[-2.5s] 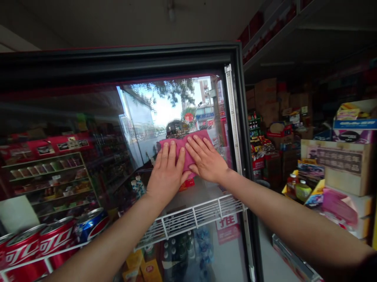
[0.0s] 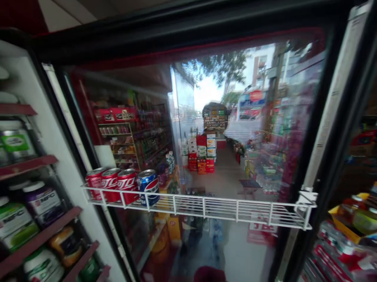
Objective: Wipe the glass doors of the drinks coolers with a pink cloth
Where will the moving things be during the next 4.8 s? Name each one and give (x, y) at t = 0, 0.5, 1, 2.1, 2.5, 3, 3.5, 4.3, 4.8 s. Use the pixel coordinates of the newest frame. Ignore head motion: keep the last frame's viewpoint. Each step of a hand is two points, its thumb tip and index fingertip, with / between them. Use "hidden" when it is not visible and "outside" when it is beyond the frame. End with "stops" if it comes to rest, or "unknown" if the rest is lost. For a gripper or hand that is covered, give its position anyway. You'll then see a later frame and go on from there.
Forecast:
pink cloth: hidden hidden outside outside outside (43, 255) (122, 134) (101, 116) (133, 132)

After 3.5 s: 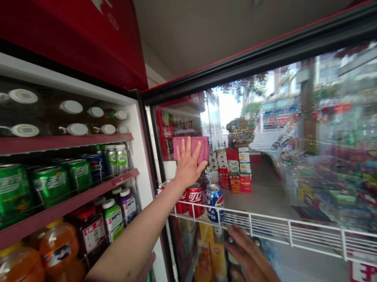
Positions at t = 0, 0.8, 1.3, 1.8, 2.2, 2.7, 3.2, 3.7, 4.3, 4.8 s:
pink cloth: (191, 150) (175, 136) (198, 148) (213, 123) (216, 110) (255, 152) (291, 107) (316, 87) (338, 140) outside
left hand: (206, 160)/(199, 143) (186, 140)/(179, 127) (206, 154)/(204, 138) (223, 132)/(218, 113) (232, 118)/(224, 97) (264, 173)/(276, 152) (316, 121)/(314, 92) (345, 102)/(340, 71) (351, 165)/(372, 140) outside
right hand: (234, 252)/(225, 231) (223, 175)/(207, 166) (233, 169)/(219, 158) (242, 166)/(238, 152) (265, 159)/(262, 151) (304, 173)/(298, 171) (342, 172)/(334, 171) (374, 168)/(366, 170) outside outside

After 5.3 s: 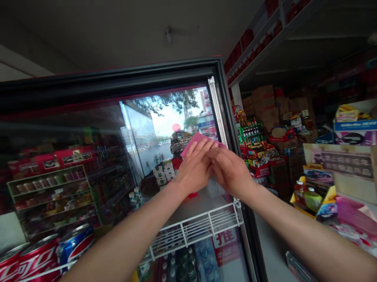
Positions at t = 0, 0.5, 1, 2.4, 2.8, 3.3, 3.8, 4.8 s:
pink cloth: (200, 146) (194, 163) (148, 170) (119, 182) (35, 200) (73, 203) outside outside
left hand: (211, 164)/(217, 145) (187, 165)/(184, 150) (148, 201)/(130, 179) outside outside outside outside outside
right hand: (213, 163)/(203, 161) (195, 168)/(180, 156) (147, 196)/(130, 174) (126, 202)/(93, 189) (42, 226)/outside (90, 222)/(42, 232) (4, 259)/outside (8, 234)/outside

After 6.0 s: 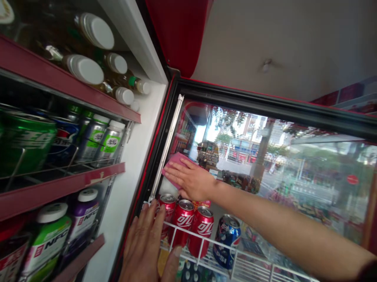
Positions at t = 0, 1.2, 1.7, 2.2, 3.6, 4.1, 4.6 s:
pink cloth: (178, 169) (233, 175) (269, 169) (340, 154) outside outside outside
left hand: (168, 244)/(163, 210) (216, 213)/(213, 183) (242, 225)/(242, 193) (266, 233)/(267, 200) outside/(350, 241) outside/(372, 259) outside/(334, 258)
right hand: (177, 189)/(163, 171) (233, 197)/(223, 175) (258, 189)/(261, 165) (314, 161)/(331, 139) (354, 177)/(376, 156) (353, 216)/outside (343, 230)/(375, 212)

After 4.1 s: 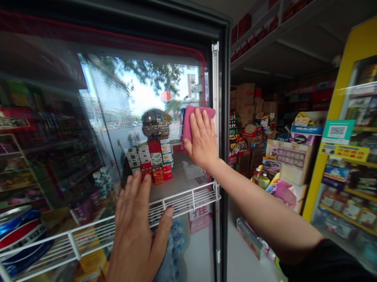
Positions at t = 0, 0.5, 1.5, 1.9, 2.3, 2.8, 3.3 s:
pink cloth: (197, 128) (191, 137) (31, 140) outside outside outside outside
left hand: (165, 209)/(149, 178) (142, 227)/(122, 197) outside unknown
right hand: (187, 138)/(192, 110) (180, 154)/(180, 128) (41, 173)/outside outside outside outside (15, 214)/outside

